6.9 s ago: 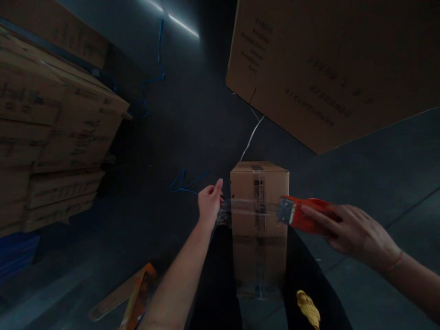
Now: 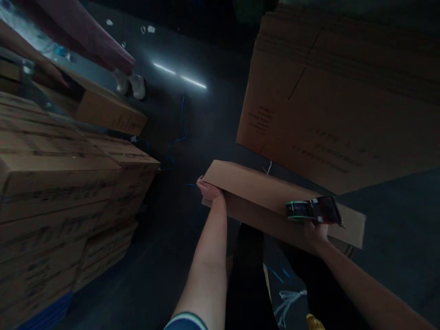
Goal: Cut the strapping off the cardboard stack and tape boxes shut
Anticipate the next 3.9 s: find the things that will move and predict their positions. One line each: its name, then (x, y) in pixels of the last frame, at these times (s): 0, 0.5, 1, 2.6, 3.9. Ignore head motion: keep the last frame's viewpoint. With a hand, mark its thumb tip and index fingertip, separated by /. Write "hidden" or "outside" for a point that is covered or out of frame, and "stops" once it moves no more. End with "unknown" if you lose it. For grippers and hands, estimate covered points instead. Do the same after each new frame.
red tape dispenser: (314, 210) (311, 208) (299, 206) (266, 211) (250, 201)
brown cardboard box: (275, 205) (274, 205) (278, 203) (266, 198) hidden
left hand: (202, 182)/(203, 178) (219, 169)/(213, 161) (223, 169)/(213, 161) (251, 185)/(256, 203) unknown
right hand: (307, 211)/(308, 204) (302, 213)/(310, 204) (297, 217)/(309, 203) (273, 220)/(267, 210) (259, 211)/(250, 197)

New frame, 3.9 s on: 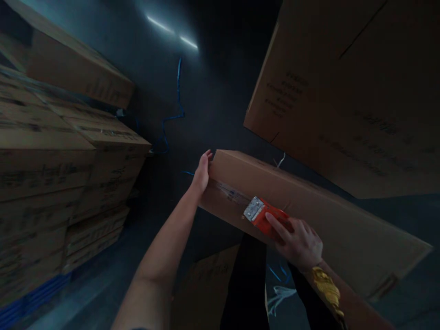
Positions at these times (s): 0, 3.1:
red tape dispenser: (267, 217) (360, 285)
right hand: (278, 231)/(270, 215) (367, 303)/(366, 273)

